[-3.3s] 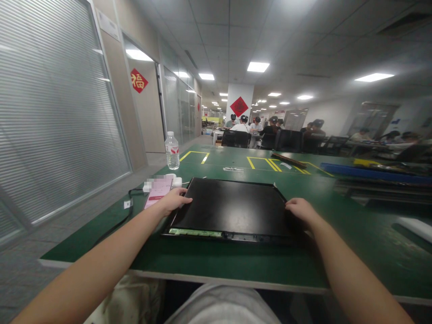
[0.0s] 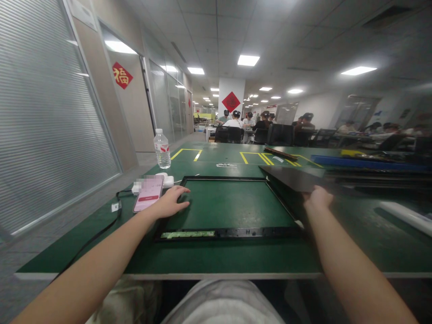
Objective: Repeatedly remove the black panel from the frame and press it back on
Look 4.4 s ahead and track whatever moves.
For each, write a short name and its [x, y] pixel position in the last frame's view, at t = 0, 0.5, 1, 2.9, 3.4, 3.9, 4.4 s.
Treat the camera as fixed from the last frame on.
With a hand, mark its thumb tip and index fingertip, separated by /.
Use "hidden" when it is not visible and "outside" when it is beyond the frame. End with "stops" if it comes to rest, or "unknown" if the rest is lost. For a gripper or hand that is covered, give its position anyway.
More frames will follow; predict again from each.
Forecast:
black flat panel: [297, 179] [297, 179] [295, 180] [244, 171] [234, 182] [221, 188] [221, 186]
left hand: [190, 203]/[190, 193] [191, 206]/[191, 197] [192, 206]/[193, 200] [164, 166]/[185, 172] [176, 178]/[182, 169] [175, 179]/[181, 167] [177, 178]/[177, 168]
right hand: [312, 186]/[321, 185] [305, 191]/[312, 187] [303, 188]/[308, 187] [302, 178]/[300, 172] [287, 186]/[281, 181] unknown

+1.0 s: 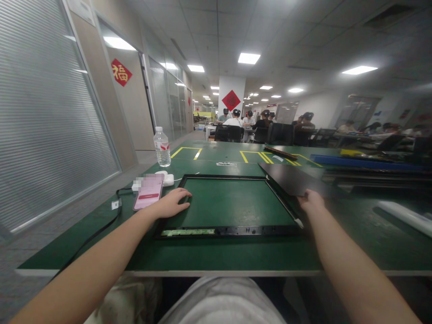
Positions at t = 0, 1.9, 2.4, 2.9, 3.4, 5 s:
black flat panel: [295, 179] [245, 170] [234, 181] [221, 186] [221, 185] [220, 190]
left hand: [192, 204]/[193, 199] [164, 164]/[185, 170] [176, 176]/[183, 167] [175, 177]/[181, 165] [177, 177]/[178, 166] unknown
right hand: [302, 187]/[307, 186] [302, 177]/[300, 171] [287, 185]/[281, 180] unknown

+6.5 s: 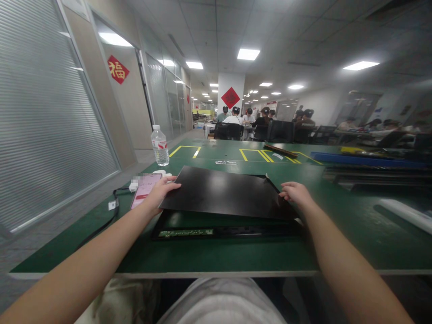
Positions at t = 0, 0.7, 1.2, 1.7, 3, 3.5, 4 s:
left hand: [183, 185]/[178, 179] [184, 190]/[181, 183] [183, 191]/[180, 184] [183, 192]/[179, 184] [184, 192]/[181, 185] [185, 190]/[185, 184] [185, 188]/[185, 180]

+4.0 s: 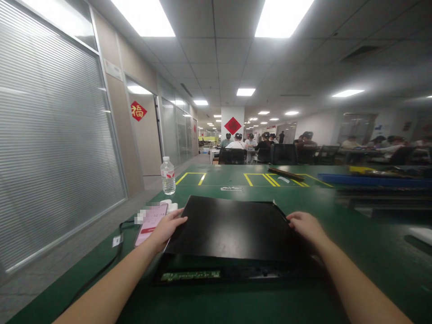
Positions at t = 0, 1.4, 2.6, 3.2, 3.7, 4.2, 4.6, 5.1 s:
left hand: [191, 219]/[191, 210] [187, 229]/[191, 226] unknown

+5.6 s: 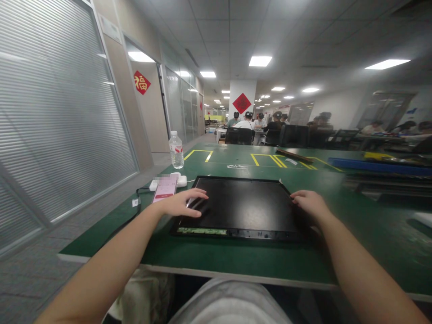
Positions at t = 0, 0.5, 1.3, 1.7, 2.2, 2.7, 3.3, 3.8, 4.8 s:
black flat panel: [240, 202] [239, 203] [238, 203] [237, 203] [237, 201] [238, 197] [239, 196] [240, 199] [242, 186]
left hand: [199, 215]/[208, 200] [191, 198]/[197, 196] [189, 198]/[196, 197] [188, 198]/[196, 193] [191, 198]/[198, 187] [193, 190]/[194, 180] [199, 189]/[201, 182] [201, 191]/[200, 189] [192, 176]/[193, 172]

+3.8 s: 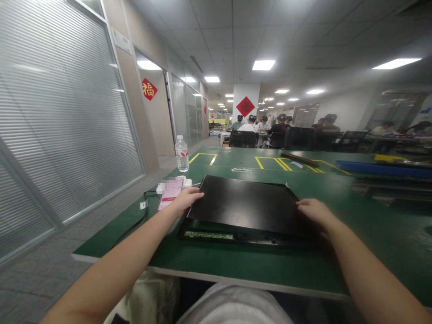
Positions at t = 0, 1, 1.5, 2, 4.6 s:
black flat panel: [245, 203] [247, 189] [268, 187] [313, 181] hidden
left hand: [206, 195]/[205, 193] [197, 180]/[198, 175] [206, 188]/[207, 187] [209, 207]/[209, 199] [210, 208]/[210, 201]

